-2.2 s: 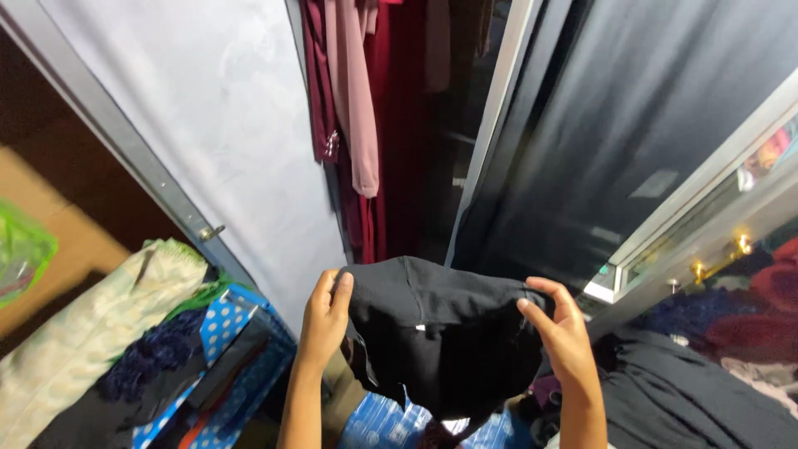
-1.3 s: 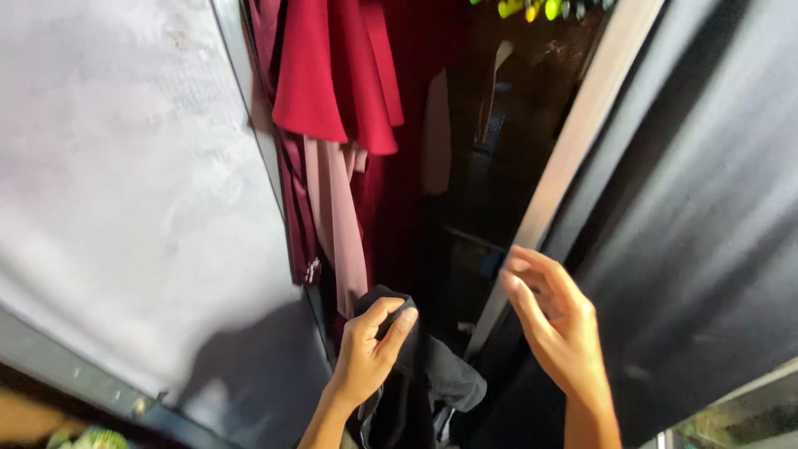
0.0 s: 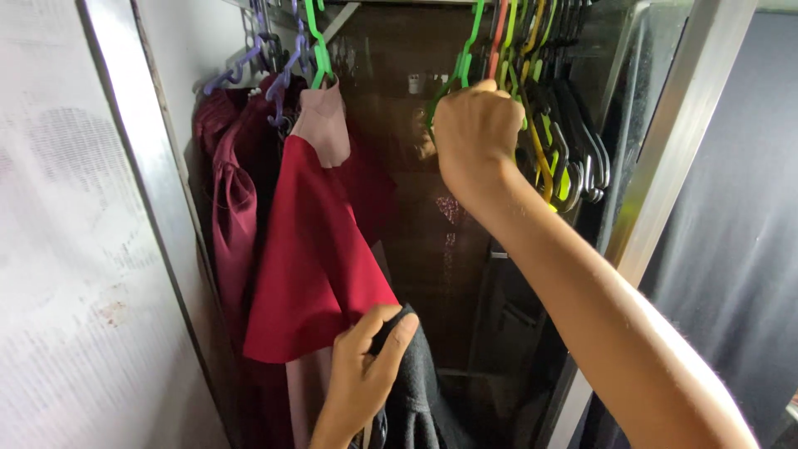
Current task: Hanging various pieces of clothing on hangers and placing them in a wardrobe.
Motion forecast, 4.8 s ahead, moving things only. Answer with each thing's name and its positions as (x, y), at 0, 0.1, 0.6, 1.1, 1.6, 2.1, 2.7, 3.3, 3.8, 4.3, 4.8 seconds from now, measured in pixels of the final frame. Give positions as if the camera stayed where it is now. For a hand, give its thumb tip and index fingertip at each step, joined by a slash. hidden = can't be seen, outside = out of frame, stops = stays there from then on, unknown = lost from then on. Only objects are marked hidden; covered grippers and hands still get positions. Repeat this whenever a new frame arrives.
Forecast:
black Bart Simpson hoodie: (418, 393) (418, 397) (427, 414) (449, 424) outside outside outside outside outside outside outside
green plastic hanger: (461, 72) (465, 76) (451, 107) (469, 111) (512, 338) outside outside outside outside outside outside
left hand: (409, 320)/(414, 326) (412, 327)/(415, 332) (415, 345)/(418, 351) (431, 362)/(432, 362) (462, 417)/(461, 422) outside outside outside outside outside outside
right hand: (475, 136)/(482, 125) (475, 146)/(480, 129) (482, 140)/(493, 118) (494, 152)/(512, 150) (591, 427)/(601, 406) outside outside outside outside outside outside

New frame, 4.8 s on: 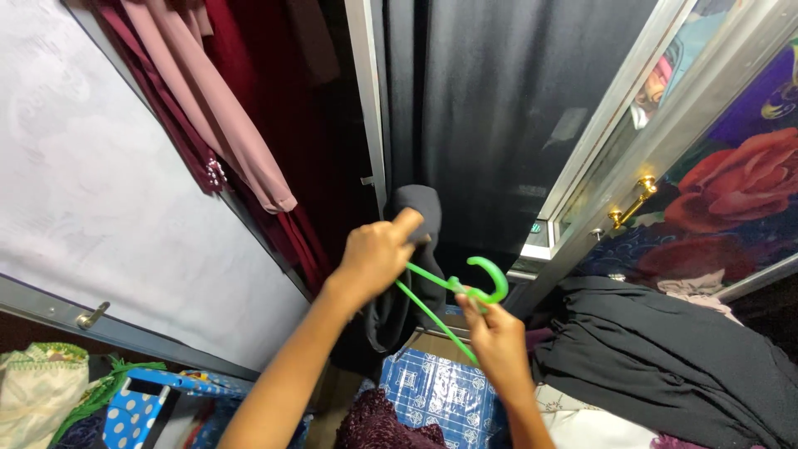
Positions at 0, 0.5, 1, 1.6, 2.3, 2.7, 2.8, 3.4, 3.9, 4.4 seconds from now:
black Bart Simpson hoodie: (405, 268) (421, 248) (451, 232) (499, 227) (486, 331) (499, 322) (493, 327) (477, 311) (446, 289) (458, 293)
green plastic hanger: (443, 297) (484, 295) (527, 265) (531, 210) (503, 232) (523, 236) (528, 237) (515, 239) (461, 223) (439, 221)
left hand: (419, 241)/(416, 222) (440, 313)/(440, 295) (461, 297)/(443, 261) (521, 364)/(516, 317) (464, 299)/(450, 244) (454, 335)/(459, 335) (448, 320)/(448, 312) (490, 345)/(480, 332) (424, 308)/(427, 301) (407, 302)/(411, 298)
right hand: (464, 305)/(461, 292) (483, 289)/(478, 280) (549, 257)/(538, 267) (551, 178)/(542, 190) (497, 252)/(500, 244) (514, 248)/(513, 246) (515, 251)/(518, 248) (505, 246)/(511, 246) (461, 349)/(476, 306) (552, 334)/(539, 312)

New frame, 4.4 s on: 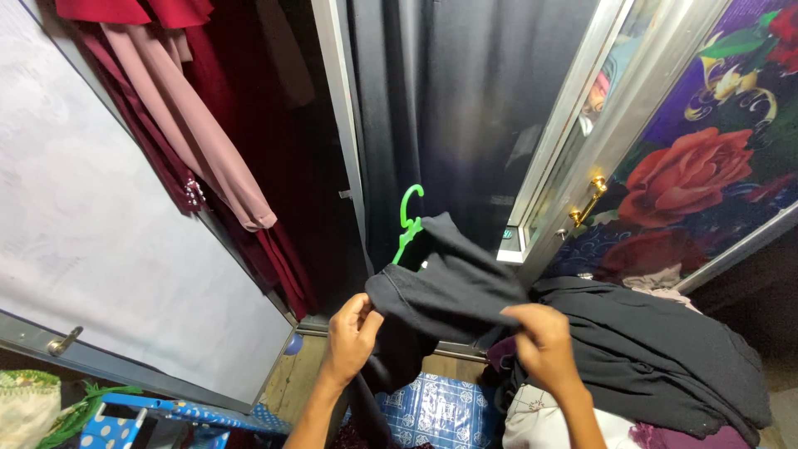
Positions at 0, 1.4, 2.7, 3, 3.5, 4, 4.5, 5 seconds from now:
black Bart Simpson hoodie: (430, 299) (471, 327) (557, 369) (628, 406) (634, 386) (647, 390) (656, 393) (629, 396)
green plastic hanger: (409, 232) (435, 232) (728, 272) outside outside outside stops
left hand: (381, 310)/(385, 306) (400, 296)/(392, 278) (514, 366)/(507, 376) (600, 370)/(591, 377) (636, 355)/(628, 369) (659, 368)/(652, 356) (682, 367)/(684, 351) (614, 335)/(608, 344)
right hand: (520, 334)/(507, 313) (488, 290)/(476, 280) (618, 348)/(605, 340) (702, 364)/(693, 358) (696, 336)/(703, 330) (650, 356)/(639, 359) (654, 361)/(647, 358) (666, 359)/(655, 362)

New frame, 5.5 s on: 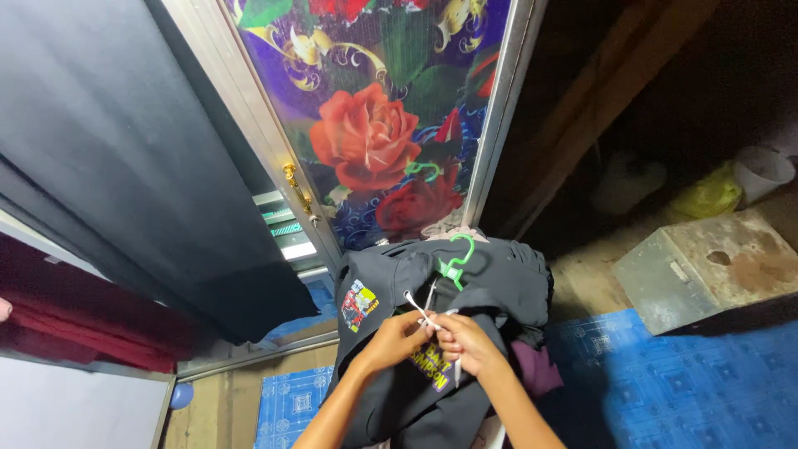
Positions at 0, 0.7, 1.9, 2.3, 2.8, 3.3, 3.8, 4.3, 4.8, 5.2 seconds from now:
left hand: (428, 330)/(434, 314) (372, 272)/(367, 276) (401, 282)/(392, 273) (406, 284)/(397, 276) (414, 289)/(410, 279) (416, 293)/(414, 276) (414, 297)/(417, 286) (413, 304)/(414, 290) (409, 292)/(414, 292) (413, 294)/(418, 295)
right hand: (438, 316)/(434, 326) (459, 326)/(460, 328) (462, 305)/(464, 302) (431, 277)/(425, 282) (429, 286)/(414, 289) (425, 296)/(417, 296) (425, 291)/(425, 294) (418, 304)/(423, 302) (420, 302)/(421, 299) (424, 300)/(424, 298)

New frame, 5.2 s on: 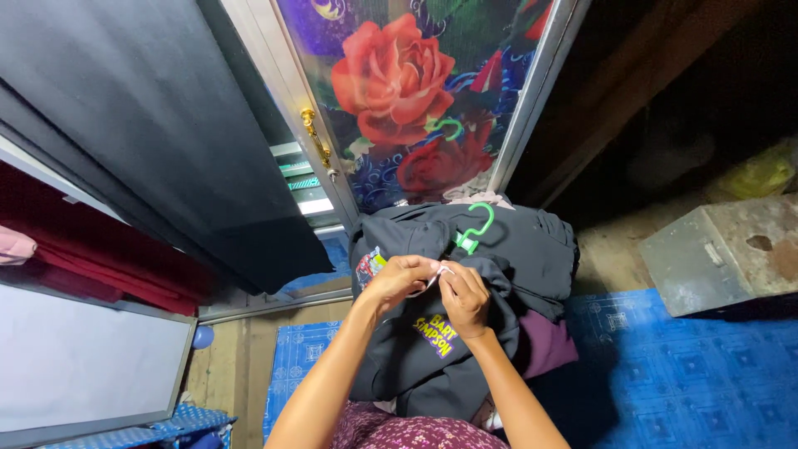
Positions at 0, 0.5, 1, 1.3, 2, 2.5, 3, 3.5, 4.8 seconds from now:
black Bart Simpson hoodie: (424, 324) (423, 320) (424, 321) (421, 312) (397, 317) (182, 339) outside outside outside
green plastic hanger: (468, 242) (468, 242) (468, 242) (468, 242) (382, 215) (23, 261) outside outside outside
left hand: (432, 265)/(437, 267) (418, 239)/(417, 244) (411, 232)/(406, 231) (387, 210)/(386, 204) (327, 221)/(329, 207) (36, 285)/(30, 250) outside outside outside
right hand: (444, 273)/(444, 271) (457, 277)/(461, 277) (470, 289)/(479, 282) (488, 230)/(493, 230) (395, 241)/(404, 238) (105, 269)/(122, 251) outside outside outside

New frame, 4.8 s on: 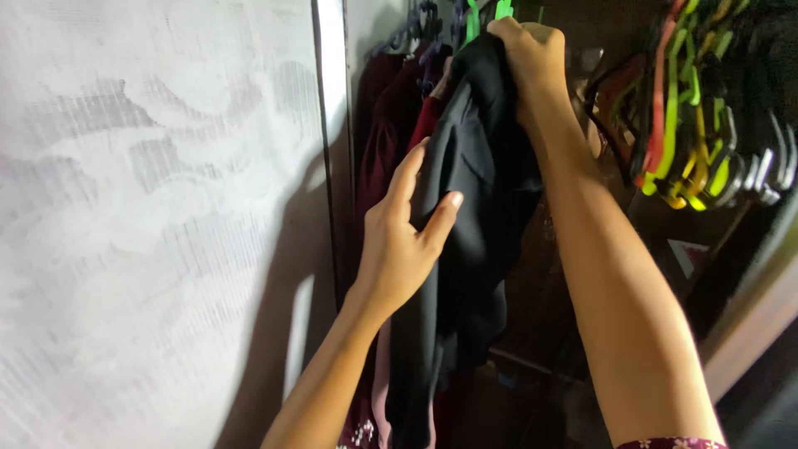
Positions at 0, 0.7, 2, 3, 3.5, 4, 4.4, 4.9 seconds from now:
black Bart Simpson hoodie: (464, 212) (457, 208) (450, 227) (414, 304) (414, 304) (414, 304) (414, 304) hidden
green plastic hanger: (503, 12) (489, 31) hidden hidden hidden hidden hidden hidden
left hand: (457, 195)/(424, 138) (431, 178)/(421, 138) (407, 286)/(394, 262) outside outside outside outside unknown
right hand: (498, 21)/(497, 40) (485, 37)/(483, 33) (534, 252)/(515, 226) outside outside outside unknown

